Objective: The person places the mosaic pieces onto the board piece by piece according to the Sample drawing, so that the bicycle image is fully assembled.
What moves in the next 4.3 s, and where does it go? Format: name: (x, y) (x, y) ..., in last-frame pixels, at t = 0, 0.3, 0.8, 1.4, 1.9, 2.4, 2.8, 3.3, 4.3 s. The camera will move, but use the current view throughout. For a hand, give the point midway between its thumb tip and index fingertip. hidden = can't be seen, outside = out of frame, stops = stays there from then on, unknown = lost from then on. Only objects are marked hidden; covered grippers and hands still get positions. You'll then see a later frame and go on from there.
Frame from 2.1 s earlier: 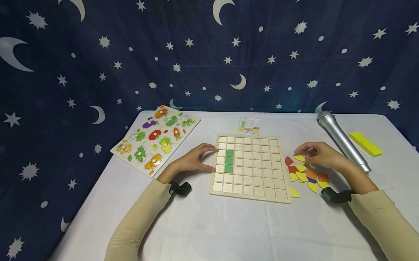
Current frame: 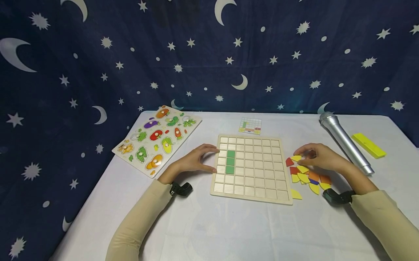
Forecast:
yellow quarter-circle mosaic piece: (297, 158) (298, 157) (294, 155) (283, 155) (270, 154) (257, 157) (246, 157) (242, 154) (240, 155)
right hand: (299, 161) (299, 160) (296, 158) (285, 157) (273, 157) (259, 160) (249, 159) (244, 157) (244, 156)

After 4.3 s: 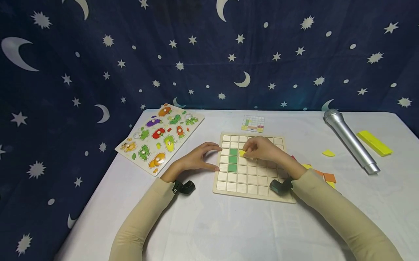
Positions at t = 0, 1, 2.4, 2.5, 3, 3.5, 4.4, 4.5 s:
right hand: (247, 154) (246, 154) (271, 154) (275, 155) (291, 160) (303, 163) (306, 167) (306, 168)

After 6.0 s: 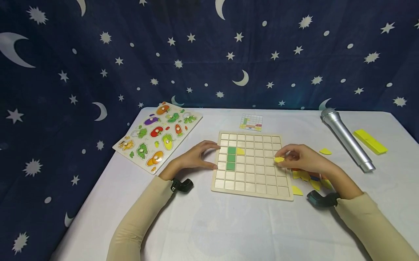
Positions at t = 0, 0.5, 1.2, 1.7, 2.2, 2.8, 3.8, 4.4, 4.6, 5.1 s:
yellow quarter-circle mosaic piece: (279, 159) (264, 166) (249, 169) (236, 172) (227, 173) (226, 174) (221, 174) stops
right hand: (280, 162) (266, 170) (250, 173) (237, 177) (227, 177) (226, 176) (223, 176) (226, 176) (229, 177) (240, 177)

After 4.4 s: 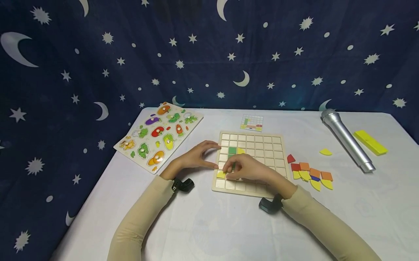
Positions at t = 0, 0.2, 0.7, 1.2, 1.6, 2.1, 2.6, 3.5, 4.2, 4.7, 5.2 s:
yellow quarter-circle mosaic piece: (304, 175) (304, 175) (304, 175) (304, 175) (304, 175) (304, 175) (304, 175) (303, 175) (302, 174) (295, 174) (280, 171)
right hand: (227, 176) (229, 177) (241, 177) (255, 173) (270, 171) (289, 170) (302, 170) (304, 177) (304, 177) (295, 177) (281, 176)

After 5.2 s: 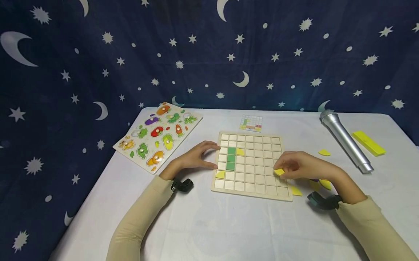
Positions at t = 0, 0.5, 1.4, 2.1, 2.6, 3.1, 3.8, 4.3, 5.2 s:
yellow quarter-circle mosaic piece: (279, 172) (261, 175) (236, 179) (235, 178) (234, 178) (232, 174) (233, 174) (232, 175) (229, 175)
right hand: (280, 176) (263, 179) (236, 183) (234, 182) (235, 180) (231, 179) stops

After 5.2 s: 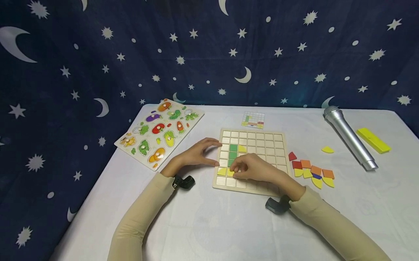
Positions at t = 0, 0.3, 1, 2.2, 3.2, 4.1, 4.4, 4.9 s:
right hand: (234, 176) (235, 176) (246, 177) (293, 174) (299, 177) stops

